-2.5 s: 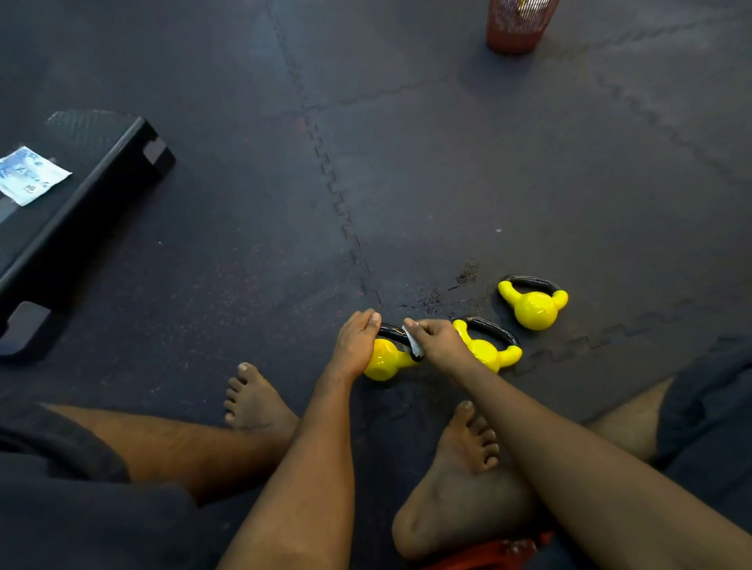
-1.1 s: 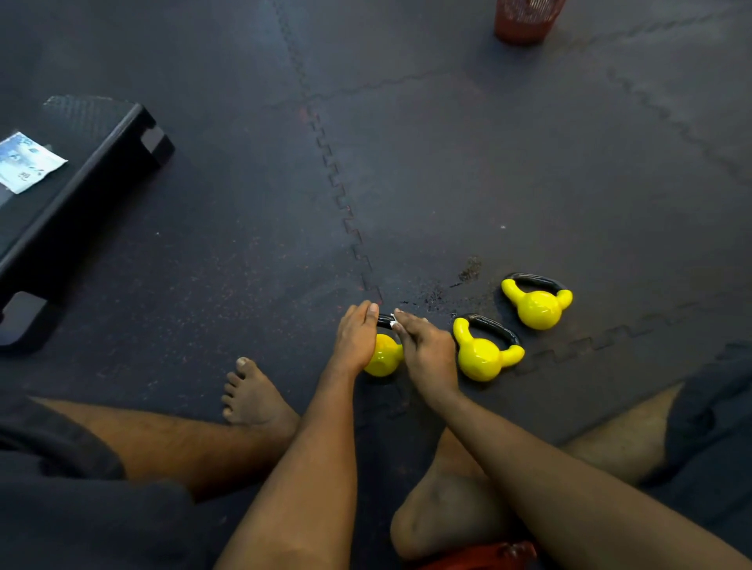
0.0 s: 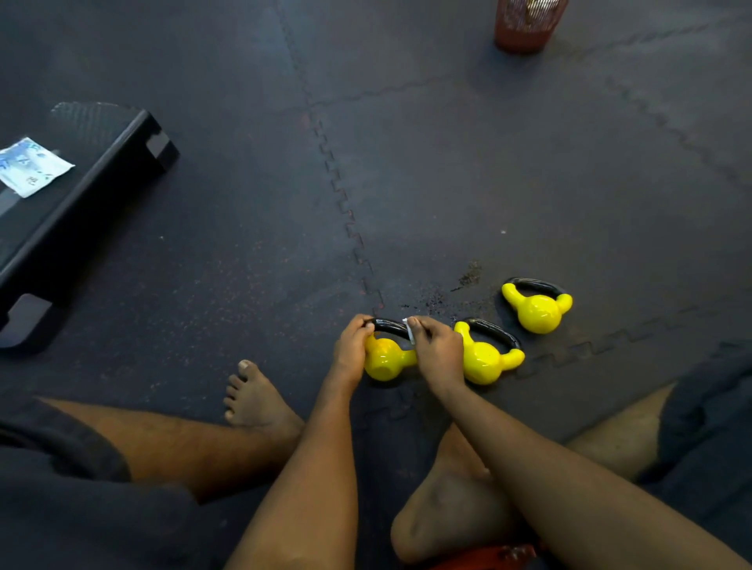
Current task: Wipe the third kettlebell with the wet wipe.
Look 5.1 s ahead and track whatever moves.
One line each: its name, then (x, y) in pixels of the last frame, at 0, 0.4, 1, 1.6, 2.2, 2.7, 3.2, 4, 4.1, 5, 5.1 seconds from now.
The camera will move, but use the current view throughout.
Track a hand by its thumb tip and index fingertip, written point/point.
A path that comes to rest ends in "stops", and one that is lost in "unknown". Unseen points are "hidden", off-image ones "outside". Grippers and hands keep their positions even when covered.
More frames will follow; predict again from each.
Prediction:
yellow kettlebell with black handle: (387, 353) (409, 356) (409, 354) (404, 355) (404, 356) (405, 355) (405, 354) (409, 355) (410, 355) (397, 355) (396, 355)
white wet wipe: (409, 329) (421, 328) (435, 329) (411, 321) (407, 317) (409, 318) (413, 316) (427, 319) (431, 332) (405, 346) (408, 347)
left hand: (377, 331)/(381, 328) (405, 352)/(408, 329) (404, 349)/(398, 327) (405, 350)/(402, 333) (404, 354)/(400, 335) (406, 351)/(402, 334) (404, 350)/(402, 334) (406, 349)/(406, 332) (407, 349)/(408, 331) (386, 343)/(393, 324) (386, 343)/(395, 326)
right hand: (416, 320)/(409, 326) (434, 320)/(427, 323) (440, 319)/(433, 329) (414, 313)/(415, 321) (410, 316)/(409, 328) (415, 312)/(418, 331) (421, 313)/(417, 328) (435, 318)/(432, 336) (435, 321)/(433, 337) (411, 317)/(402, 334) (416, 321)/(404, 336)

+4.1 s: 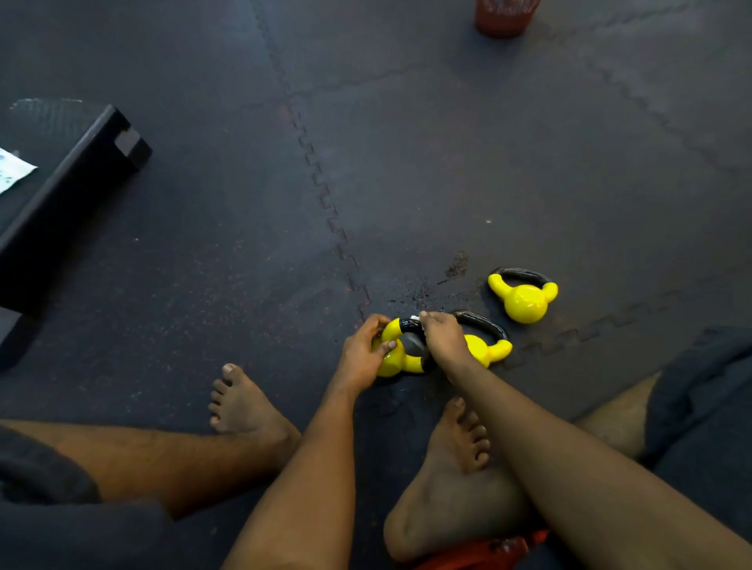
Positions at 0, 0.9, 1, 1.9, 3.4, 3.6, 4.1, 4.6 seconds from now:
yellow kettlebell with black handle: (397, 351) (384, 352) (384, 352) (357, 348) (347, 357) (355, 360) (351, 352) (357, 359)
white wet wipe: (417, 327) (391, 342) (394, 343) (397, 338) (357, 331) (364, 336) (359, 333) (369, 336)
left hand: (394, 345)/(395, 327) (372, 340)/(379, 321) (373, 340)/(381, 323) (345, 315)/(339, 331) (328, 333)/(324, 344) (352, 332)/(339, 341) (334, 318)/(331, 339) (350, 326)/(346, 338)
right hand: (422, 315)/(419, 333) (397, 313)/(389, 331) (402, 317)/(390, 333) (398, 317)/(395, 331) (358, 305)/(336, 329) (372, 296)/(355, 342) (366, 327)/(359, 319) (374, 300)/(357, 333)

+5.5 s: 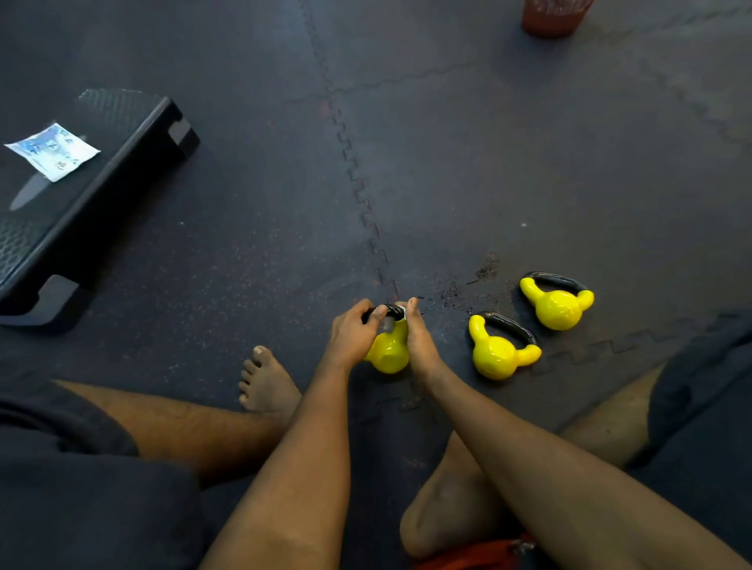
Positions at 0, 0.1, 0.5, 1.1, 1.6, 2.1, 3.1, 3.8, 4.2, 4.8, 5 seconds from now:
white wet wipe: (398, 315) (396, 317) (400, 314) (394, 309) (401, 321) (409, 338) (412, 323) (397, 328) (399, 328) (414, 302) (412, 334)
left hand: (381, 307)/(374, 323) (376, 303)/(371, 321) (364, 305)/(370, 321) (364, 307)/(370, 322) (363, 313)/(368, 327) (383, 321)/(392, 330) (376, 307)/(380, 320) (379, 305)/(385, 314) (383, 305)/(389, 310) (384, 307)/(388, 312) (385, 315)/(385, 317)
right hand: (401, 305)/(389, 313) (396, 307)/(398, 303) (379, 336)/(396, 309) (378, 333)/(399, 304) (392, 330)/(395, 317) (405, 360)/(398, 351) (405, 340)/(409, 319) (401, 350)/(395, 329) (407, 345)/(401, 331) (418, 303)/(407, 313) (413, 312)/(415, 326)

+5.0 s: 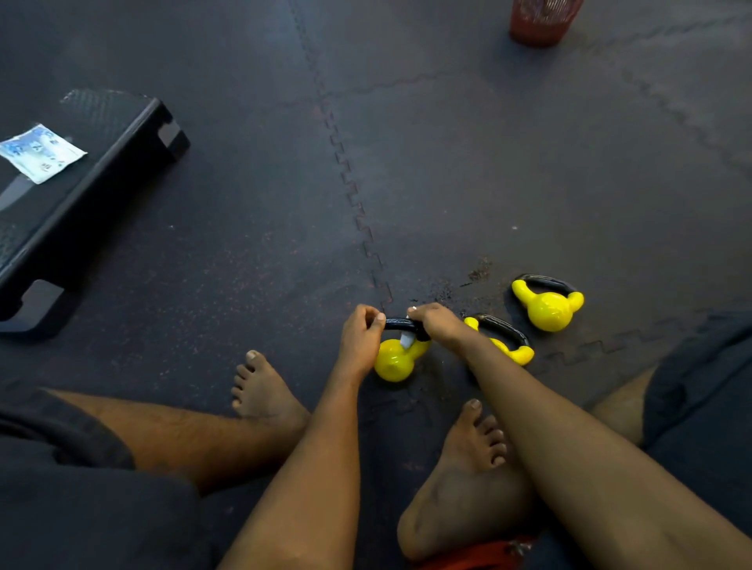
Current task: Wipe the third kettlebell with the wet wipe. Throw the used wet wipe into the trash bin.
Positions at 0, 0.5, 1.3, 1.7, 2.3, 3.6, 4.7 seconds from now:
yellow kettlebell with black handle: (396, 354) (396, 359) (403, 362) (404, 357) (407, 352) (406, 332) (406, 332)
white wet wipe: (408, 336) (418, 340) (419, 334) (405, 321) (440, 322) (437, 295) (323, 128)
left hand: (380, 317)/(381, 320) (389, 326)/(389, 328) (394, 318)/(409, 321) (398, 314)/(413, 318) (383, 311)/(394, 323) (401, 278)/(406, 278) (301, 117)/(303, 115)
right hand: (408, 314)/(411, 328) (416, 321)/(413, 328) (416, 318)/(418, 329) (407, 327)/(403, 324) (440, 331)/(441, 321) (448, 287)/(442, 301) (334, 128)/(327, 121)

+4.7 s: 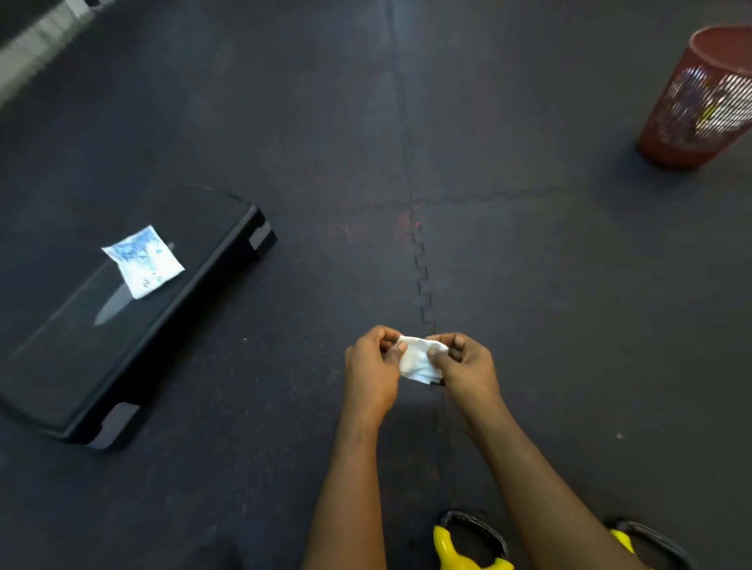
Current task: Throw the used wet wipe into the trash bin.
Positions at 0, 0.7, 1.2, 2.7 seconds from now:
white wet wipe: (421, 358) hidden hidden outside

